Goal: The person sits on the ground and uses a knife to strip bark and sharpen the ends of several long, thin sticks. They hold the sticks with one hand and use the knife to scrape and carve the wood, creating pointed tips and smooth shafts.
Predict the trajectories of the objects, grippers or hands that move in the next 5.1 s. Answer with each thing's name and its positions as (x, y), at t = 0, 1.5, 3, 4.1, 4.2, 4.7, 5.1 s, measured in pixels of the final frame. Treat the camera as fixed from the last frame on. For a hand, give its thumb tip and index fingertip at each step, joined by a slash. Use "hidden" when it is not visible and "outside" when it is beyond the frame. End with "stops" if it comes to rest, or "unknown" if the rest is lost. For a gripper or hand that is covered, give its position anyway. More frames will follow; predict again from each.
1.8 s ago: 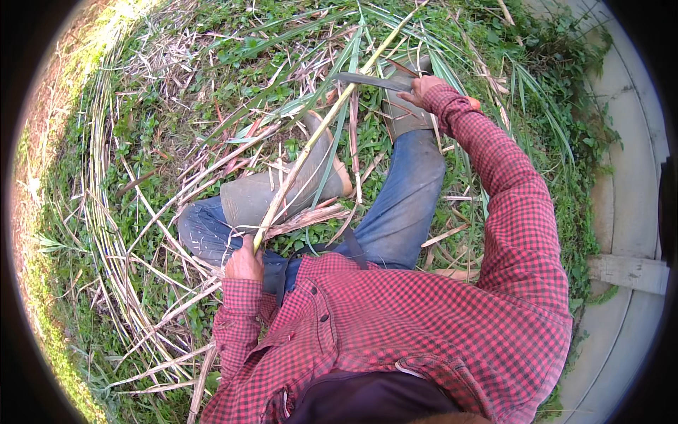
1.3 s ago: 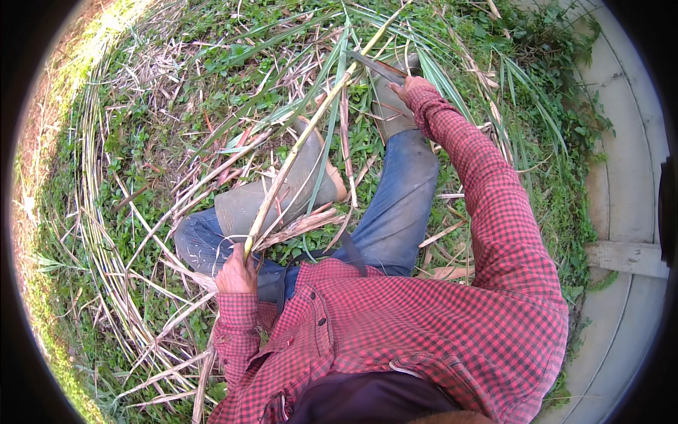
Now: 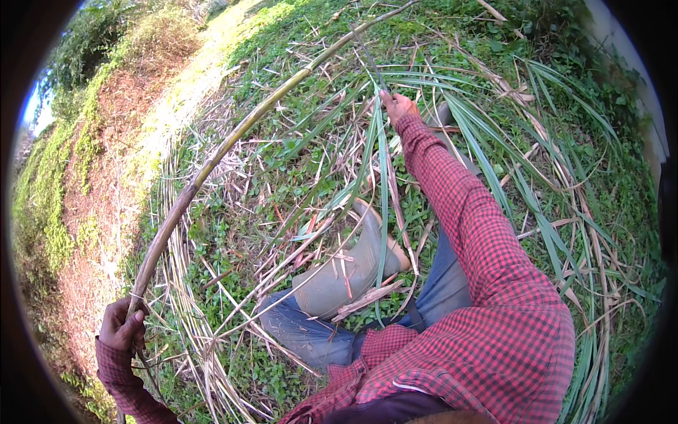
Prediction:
machete with orange handle: (378, 81) (367, 198) (345, 140) (370, 121) (364, 119) (334, 123) (331, 102)
long cane stalk with dry leaves: (182, 204) (317, 312) (234, 247) (253, 250) (245, 252) (193, 231) (195, 227)
left hand: (142, 315)/(142, 316) (307, 379)/(317, 375) (168, 381)/(168, 363) (197, 365)/(198, 346) (189, 362)/(188, 343) (137, 350)/(137, 334) (141, 339)/(145, 325)
right hand: (380, 94)/(390, 104) (378, 206)/(387, 226) (366, 142)/(383, 136) (378, 131)/(403, 137) (378, 134)/(401, 144) (339, 146)/(355, 148) (341, 127)/(358, 132)

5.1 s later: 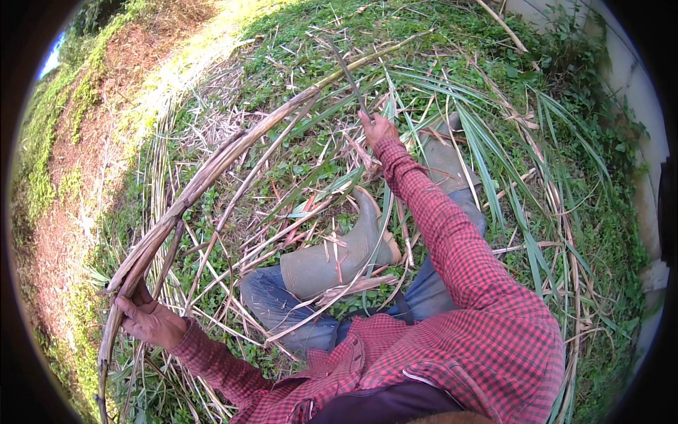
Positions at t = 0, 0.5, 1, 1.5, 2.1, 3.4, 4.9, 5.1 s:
machete with orange handle: (355, 90) (390, 153) (322, 162) (341, 154) (412, 163) (383, 128) (419, 222) (423, 223)
long cane stalk with dry leaves: (201, 182) (225, 200) (231, 236) (234, 240) (256, 247) (249, 266) (264, 290) (264, 290)
left hand: (121, 297)/(127, 282) (166, 255)/(173, 251) (179, 280)/(193, 283) (177, 289)/(191, 291) (227, 273)/(232, 270) (193, 321)/(205, 329) outside outside/(201, 392)
right hand: (361, 115)/(373, 123) (416, 165)/(433, 157) (336, 166)/(353, 147) (357, 149)/(375, 137) (417, 174)/(440, 176) (395, 142)/(414, 132) (431, 234)/(451, 243) (431, 235)/(450, 241)

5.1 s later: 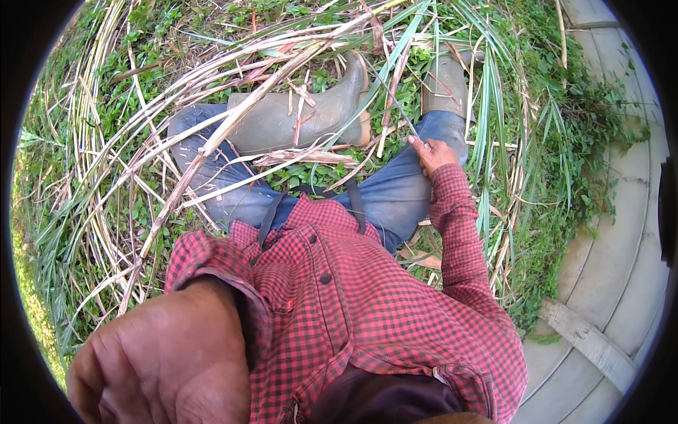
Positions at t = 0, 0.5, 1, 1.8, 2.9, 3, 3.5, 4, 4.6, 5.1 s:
machete with orange handle: (407, 121) (352, 62) (343, 31) outside (311, 23) (381, 0) outside (395, 32) outside outside
long cane stalk with dry leaves: (231, 123) (231, 123) (161, 86) (127, 63) (123, 63) (124, 50) outside outside outside outside
left hand: outside/(122, 396) (180, 206)/(188, 188) (133, 149)/(142, 136) (86, 113)/(94, 104) (81, 133)/(97, 117) (74, 130)/(90, 115) (90, 96)/(107, 84) (80, 65)/(94, 57) (99, 61)/(113, 57) (99, 50)/(110, 49)
right hand: (412, 138)/(423, 154) (371, 71)/(396, 73) (357, 51)/(381, 53) (357, 46)/(373, 39) (345, 45)/(367, 37) (384, 28)/(399, 33) outside (402, 62)/(418, 65) (398, 21)/(408, 18) (411, 8)/(425, 3)

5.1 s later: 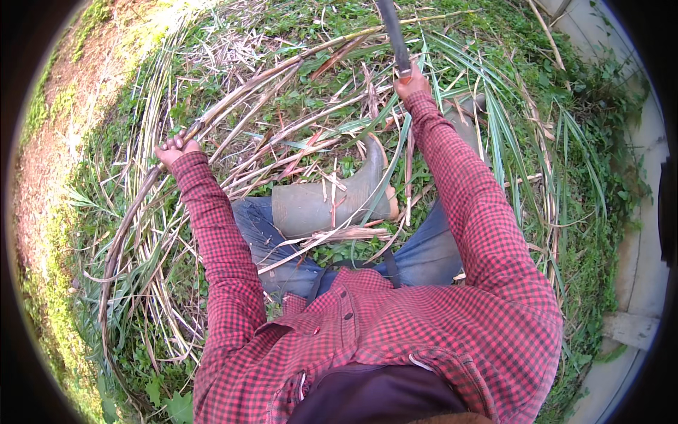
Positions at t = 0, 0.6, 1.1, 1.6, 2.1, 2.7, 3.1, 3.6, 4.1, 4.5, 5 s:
machete with orange handle: (398, 48) (412, 110) (431, 79) (379, 116) (460, 121) (435, 146) (359, 109) (448, 52) (445, 117) (453, 112) (325, 99)
long cane stalk with dry leaves: (217, 110) (225, 117) (218, 134) (282, 166) (291, 211) (207, 165) (184, 133) (184, 152) (232, 139) (154, 69) (189, 120)
left hand: (152, 144)/(163, 145) (162, 153)/(169, 157) (146, 179)/(158, 184) (221, 202)/(233, 198) (260, 248)/(263, 233) (129, 251)/(138, 235) (100, 225)/(117, 223) (106, 240)/(123, 241) (163, 199)/(172, 187) (79, 143)/(83, 137) (110, 185)/(121, 188)
right hand: (404, 80)/(415, 71) (407, 122)/(410, 122) (431, 90)/(438, 96) (410, 129)/(416, 124) (457, 139)/(463, 136) (474, 187)/(479, 171) (402, 130)/(407, 114) (459, 67)/(469, 68) (446, 145)/(453, 139) (454, 165)/(461, 165) (362, 147)/(373, 133)

